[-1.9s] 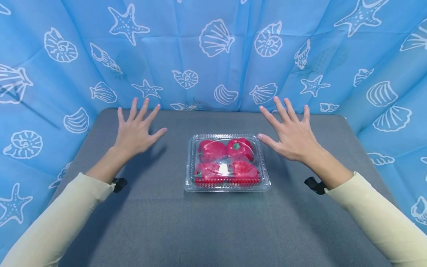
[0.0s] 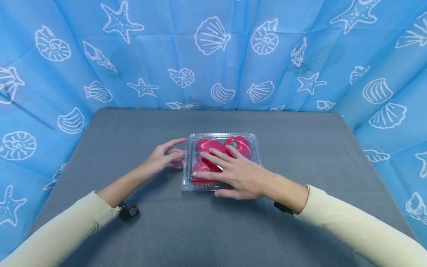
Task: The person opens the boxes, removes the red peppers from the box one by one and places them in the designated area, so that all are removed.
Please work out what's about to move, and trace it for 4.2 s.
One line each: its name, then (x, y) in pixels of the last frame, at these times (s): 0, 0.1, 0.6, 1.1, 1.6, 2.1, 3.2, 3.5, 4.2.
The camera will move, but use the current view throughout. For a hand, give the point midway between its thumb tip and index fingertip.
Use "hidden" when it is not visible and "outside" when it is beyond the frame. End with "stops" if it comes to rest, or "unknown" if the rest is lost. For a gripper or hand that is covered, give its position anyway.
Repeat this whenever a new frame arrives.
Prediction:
left hand: (189, 146) (187, 146) (187, 151) (188, 157) (187, 160) stops
right hand: (210, 185) (209, 188) (205, 192) (203, 190) (199, 191) (198, 190) (196, 189) (195, 188) (195, 185)

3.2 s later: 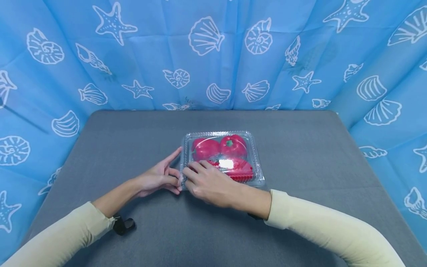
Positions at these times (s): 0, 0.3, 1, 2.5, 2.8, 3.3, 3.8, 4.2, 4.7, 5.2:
right hand: (193, 190) (192, 189) (192, 185) (194, 185) (194, 185) (200, 183) (220, 176) (230, 172) (236, 170) (239, 169)

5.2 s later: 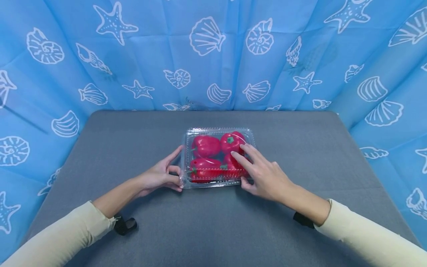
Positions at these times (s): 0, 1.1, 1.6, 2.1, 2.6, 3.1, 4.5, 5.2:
clear plastic clamshell box: (221, 158) (219, 158) (219, 160) (219, 160) (219, 161) (219, 162) (221, 165) (223, 168)
right hand: (240, 169) (245, 174) (244, 172) (245, 157) (256, 124) (262, 104) (253, 114) (252, 120)

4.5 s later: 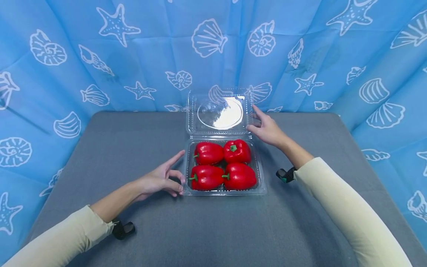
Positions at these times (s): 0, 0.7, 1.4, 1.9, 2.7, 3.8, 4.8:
right hand: (255, 115) (254, 122) (253, 130) (256, 130) (248, 144) (244, 151) (241, 150)

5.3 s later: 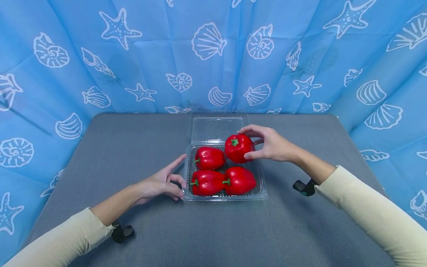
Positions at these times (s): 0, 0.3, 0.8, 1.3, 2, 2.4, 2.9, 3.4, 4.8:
red bell pepper: (239, 148) (247, 138) (262, 130) (285, 129) (300, 133) stops
right hand: (246, 144) (254, 135) (269, 128) (290, 127) (305, 130) (308, 131) (310, 131) (309, 126) (253, 150)

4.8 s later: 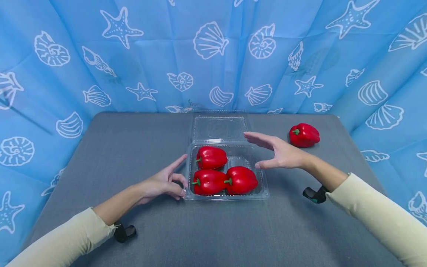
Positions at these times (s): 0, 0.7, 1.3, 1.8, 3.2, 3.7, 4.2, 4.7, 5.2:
red bell pepper: (242, 180) (242, 180) (241, 180) (241, 180) (248, 167) (255, 157) (262, 144) (269, 134) (275, 131)
right hand: (254, 150) (243, 172) (242, 178) (242, 177) (250, 166) (259, 156) (266, 143) (273, 133) (278, 131)

